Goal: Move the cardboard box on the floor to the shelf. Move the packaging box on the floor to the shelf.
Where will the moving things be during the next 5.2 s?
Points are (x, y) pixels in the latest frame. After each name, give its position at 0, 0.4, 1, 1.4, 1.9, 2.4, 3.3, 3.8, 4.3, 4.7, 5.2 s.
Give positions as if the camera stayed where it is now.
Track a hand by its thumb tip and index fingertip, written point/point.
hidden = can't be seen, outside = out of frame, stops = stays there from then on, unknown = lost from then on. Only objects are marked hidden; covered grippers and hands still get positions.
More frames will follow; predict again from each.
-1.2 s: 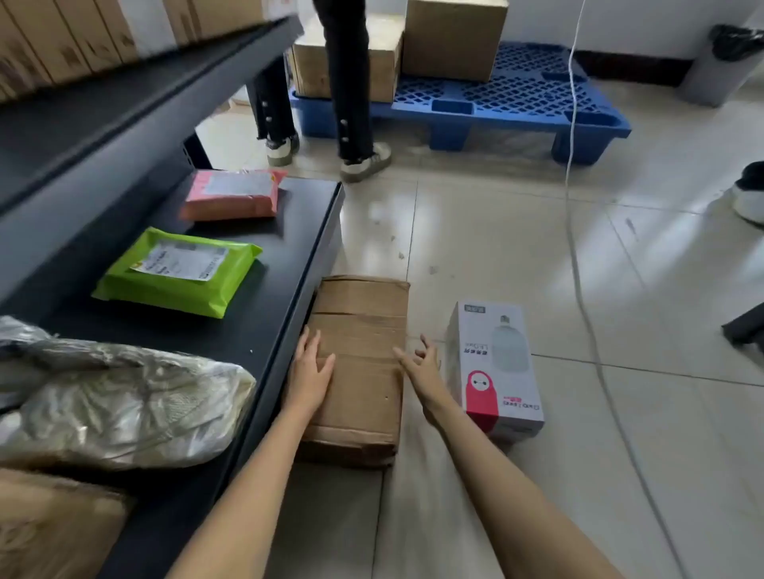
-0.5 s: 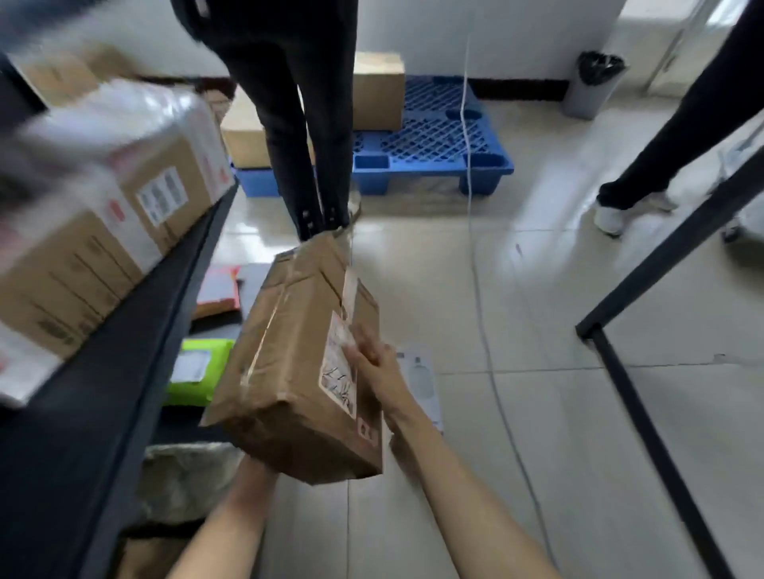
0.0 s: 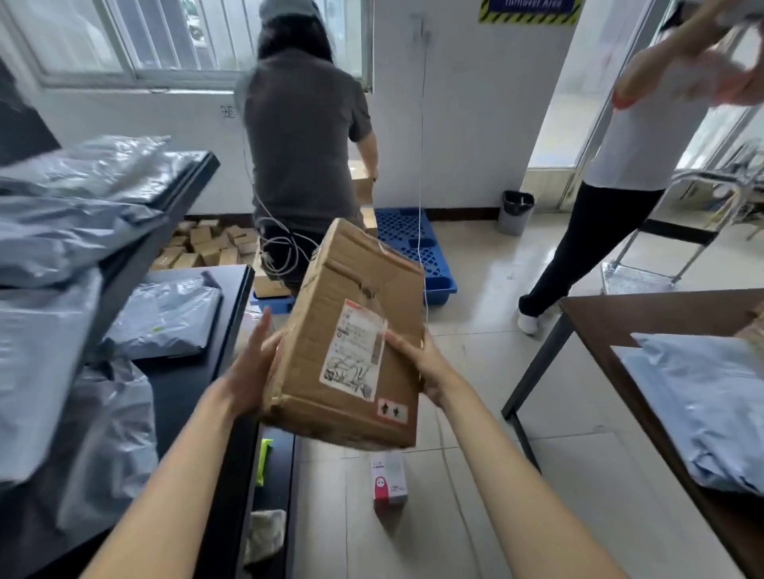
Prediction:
brown cardboard box with shipping label: (352, 337) (401, 297) outside hidden hidden hidden hidden hidden hidden hidden hidden
left hand: (285, 309)/(320, 333) (327, 310)/(353, 348) outside unknown
right hand: (382, 332)/(398, 323) (493, 257)/(445, 291) (476, 383)/(427, 454) unknown

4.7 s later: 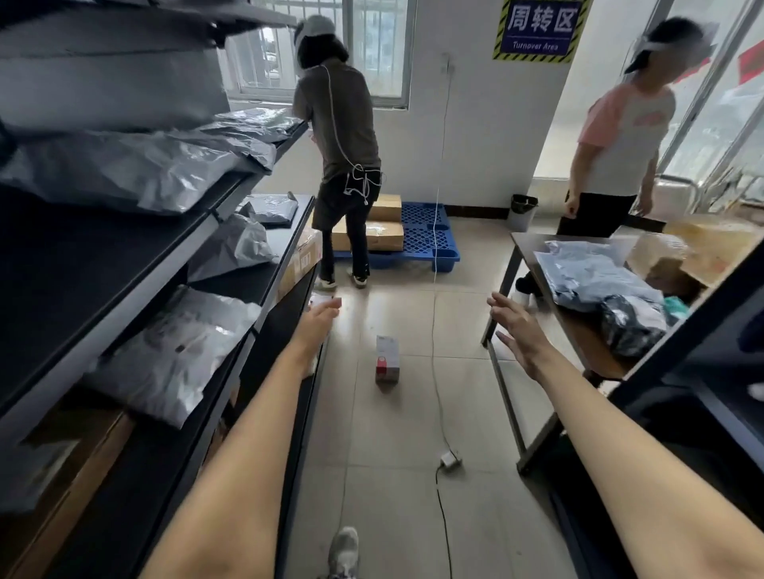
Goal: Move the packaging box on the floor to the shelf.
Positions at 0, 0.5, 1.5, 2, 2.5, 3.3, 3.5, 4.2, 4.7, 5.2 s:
white and pink light bulb box: (387, 359) (387, 359) (394, 350) (407, 272) (415, 160) (346, 167) (288, 167) hidden hidden outside
left hand: (339, 307)/(346, 296) (381, 267)/(380, 265) (387, 350)/(390, 354) (393, 269)/(392, 273) (397, 167)/(395, 143) (334, 176)/(345, 181) (255, 169)/(278, 175) unknown
right hand: (488, 305)/(485, 290) (442, 267)/(444, 264) (410, 347)/(399, 354) (418, 264)/(411, 273) (444, 124)/(421, 146) (375, 141)/(364, 128) (316, 130)/(297, 121) unknown

